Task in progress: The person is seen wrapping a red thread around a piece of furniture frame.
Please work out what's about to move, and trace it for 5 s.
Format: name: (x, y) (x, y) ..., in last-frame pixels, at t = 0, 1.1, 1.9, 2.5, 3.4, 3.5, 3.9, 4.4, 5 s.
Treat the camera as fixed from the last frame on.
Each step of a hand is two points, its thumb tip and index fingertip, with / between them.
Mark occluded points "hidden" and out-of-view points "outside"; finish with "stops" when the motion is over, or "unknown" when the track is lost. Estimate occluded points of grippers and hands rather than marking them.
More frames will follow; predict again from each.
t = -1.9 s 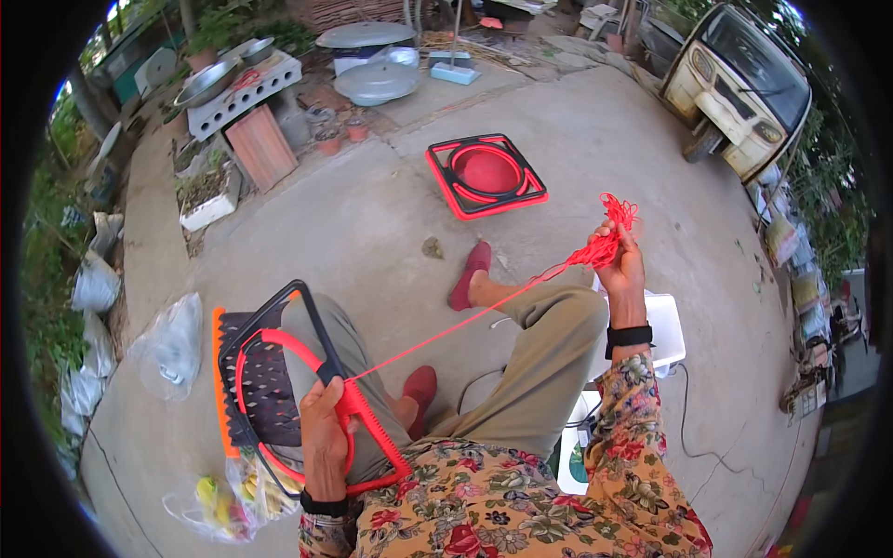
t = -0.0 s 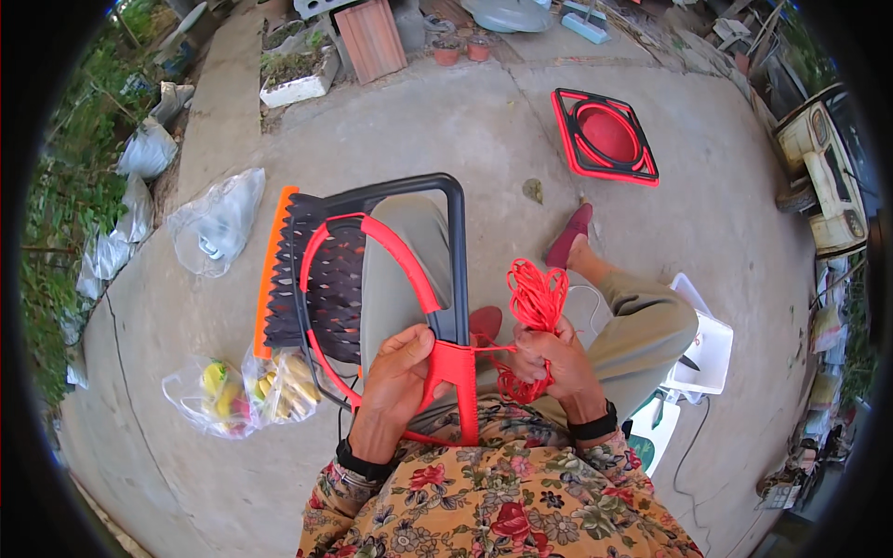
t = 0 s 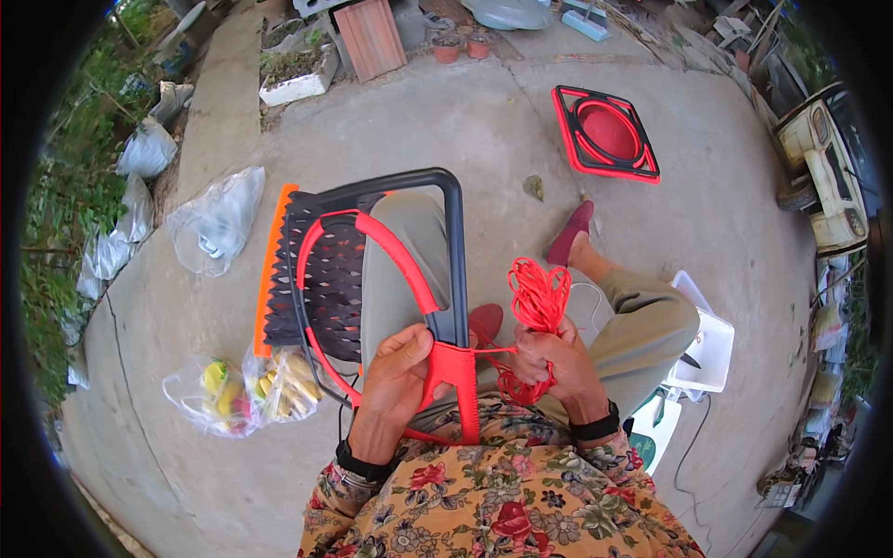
bundle of red thread: (536, 321) (520, 212) (403, 302) (403, 310) (619, 292) (646, 288) (521, 322) (513, 335) (498, 356)
left hand: (426, 328)/(448, 337) (428, 318)/(438, 304) (419, 315)/(434, 315) (420, 324)/(428, 310) (421, 312)/(427, 296) (423, 308)/(432, 293) (422, 310)/(432, 306) (434, 308)/(443, 306) (436, 315)/(447, 316)
right hand: (523, 341)/(528, 339) (517, 227)/(516, 217) (526, 311)/(523, 305) (438, 328)/(427, 278) (614, 292)/(617, 287) (653, 284)/(658, 275) (523, 297)/(501, 281) (517, 319)/(521, 334) (499, 353)/(496, 368)

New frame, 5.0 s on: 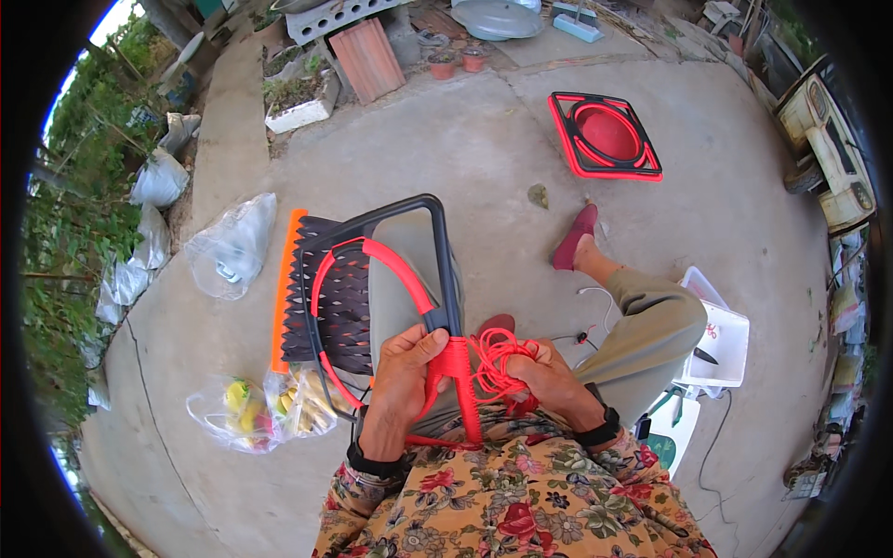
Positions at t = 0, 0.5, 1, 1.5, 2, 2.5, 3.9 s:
black and red stool frame with inner ring: (388, 321) (272, 365) (214, 410) (209, 415) (233, 389) (313, 377) (395, 296)
bundle of red thread: (502, 365) (346, 530) outside outside outside (459, 479) (558, 320)
left hand: (441, 329)/(452, 330) (236, 391)/(275, 356) (208, 469)/(216, 431) (251, 507)/(204, 412) (212, 447)/(235, 390) (283, 427)/(340, 337) (460, 303)/(479, 313)
right hand: (503, 362)/(501, 377) (381, 540)/(353, 509) outside/(314, 546) outside/(307, 543) outside/(321, 542) (479, 491)/(467, 468) (519, 330)/(509, 304)

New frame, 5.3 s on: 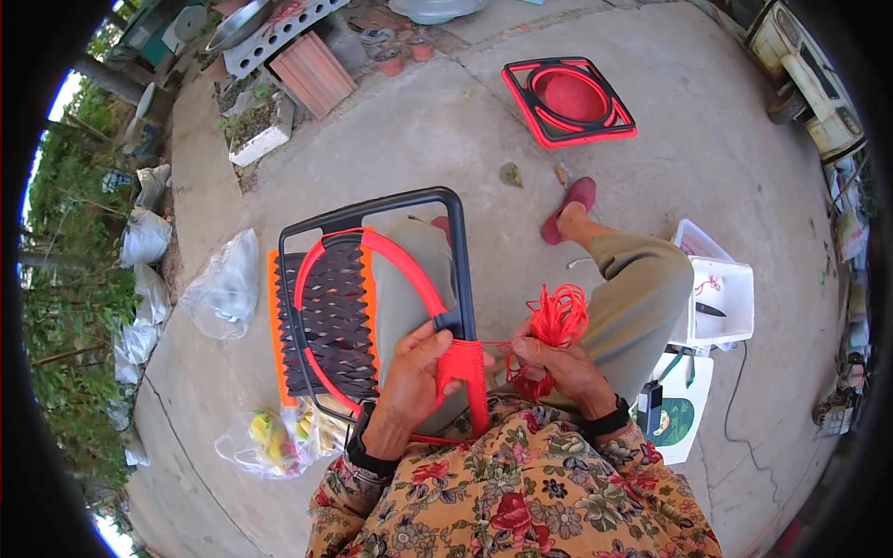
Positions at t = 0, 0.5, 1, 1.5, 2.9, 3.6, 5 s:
black and red stool frame with inner ring: (380, 314) (384, 320) (373, 340) (378, 342) (403, 336) (401, 332) (395, 334)
bundle of red thread: (554, 329) (513, 324) (517, 352) (519, 352) (513, 299) (456, 306) (561, 344)
left hand: (450, 333)/(471, 331) (439, 331)/(458, 340) (442, 363)/(460, 372) (445, 357)/(463, 368) (465, 350)/(452, 338) (466, 353)/(467, 339) (460, 355)/(472, 349)
right hand: (521, 345)/(517, 343) (479, 350)/(484, 327) (482, 378)/(486, 369) (479, 376)/(489, 374) (452, 343)/(468, 337) (495, 342)/(475, 332) (565, 326)/(567, 315)

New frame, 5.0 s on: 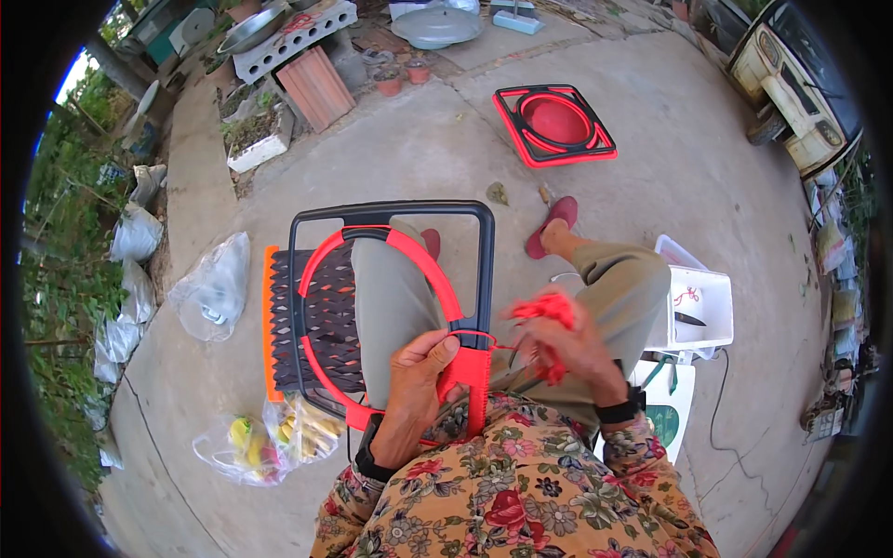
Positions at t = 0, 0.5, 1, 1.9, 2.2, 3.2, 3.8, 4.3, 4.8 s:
bundle of red thread: (547, 329) (519, 396) (530, 391) (508, 286) (464, 285) (401, 334) (399, 336) (402, 335) (432, 331)
left hand: (452, 339)/(462, 336) (442, 338)/(448, 336) (451, 337)/(456, 342) (438, 342)/(451, 347) (441, 343)/(453, 346) (437, 344)/(435, 338) (436, 343)/(436, 342) (438, 347)/(437, 341) (437, 343)/(419, 312)
right hand: (550, 311)/(551, 303) (503, 416)/(498, 394) (517, 404)/(519, 383) (516, 295)/(514, 249) (479, 302)/(472, 268) (506, 385)/(496, 380) (539, 268)/(532, 262) (444, 364)/(436, 307) (437, 353)/(430, 322)

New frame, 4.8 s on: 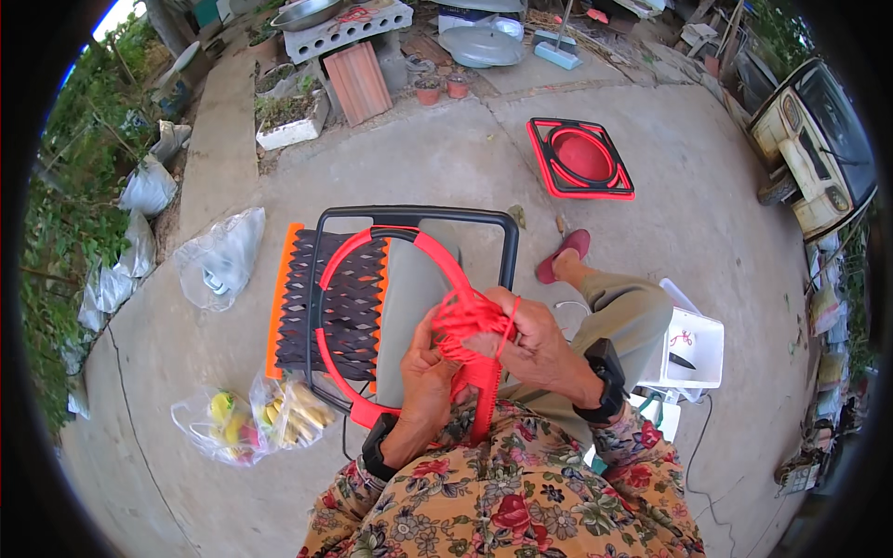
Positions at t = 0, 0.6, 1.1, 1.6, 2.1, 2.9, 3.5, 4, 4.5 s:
bundle of red thread: (469, 322) (527, 370) (614, 349) (543, 347) (524, 365) (540, 358) (528, 390) (540, 384) (701, 340)
left hand: (459, 340)/(443, 310) (468, 346)/(467, 323) (451, 345)/(449, 323) (440, 340)/(449, 346) (457, 340)/(461, 340) (482, 353)/(482, 346) (455, 342)/(461, 340) (467, 347)/(470, 344) (471, 345)/(473, 344)
right hand: (471, 343)/(467, 313) (520, 371)/(517, 346) (600, 349)/(599, 342) (537, 339)/(535, 337) (510, 368)/(512, 377) (523, 358)/(525, 365) (515, 396)/(515, 400) (524, 392)/(519, 389) (727, 330)/(723, 306)

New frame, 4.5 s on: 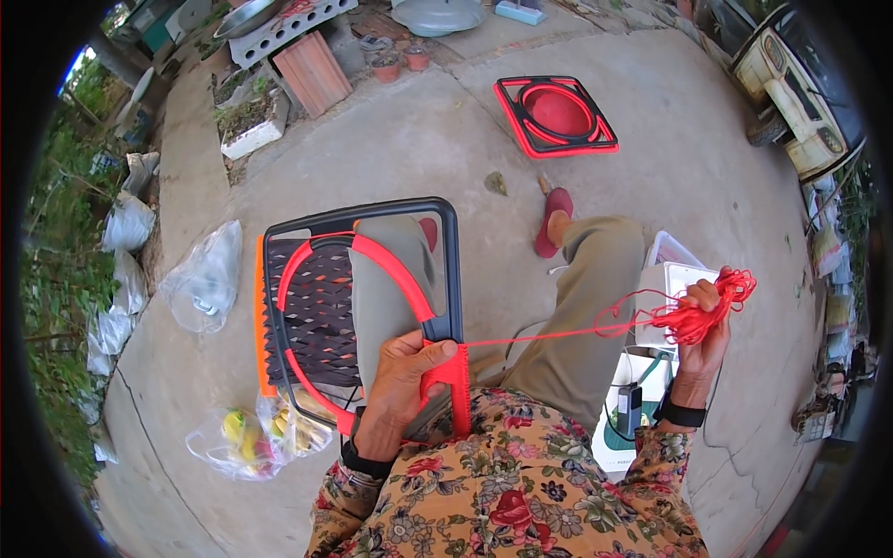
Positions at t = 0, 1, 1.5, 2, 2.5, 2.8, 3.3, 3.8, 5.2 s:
black and red stool frame with inner ring: (366, 318) (361, 328) (376, 326) (373, 338) (369, 338) (367, 336) (361, 336) (352, 342) (354, 342)
bundle of red thread: (705, 307) (459, 270) (418, 324) (417, 344) (393, 303) (393, 303) (503, 343) (709, 291) (696, 268)
left hand: (449, 342)/(453, 340) (462, 344)/(463, 338) (473, 361)/(447, 330) (461, 360)/(443, 335) (447, 356)/(434, 342) (447, 358)/(435, 335) (439, 354)/(418, 319) (431, 349)/(414, 316) (428, 345)/(423, 335)
right hand: (732, 294)/(727, 269) (509, 281)/(473, 241) (431, 324)/(433, 316) (430, 346)/(429, 331) (466, 328)/(460, 322) (458, 330)/(441, 305) (542, 352)/(520, 333) (710, 271)/(704, 259) (710, 282)/(686, 280)

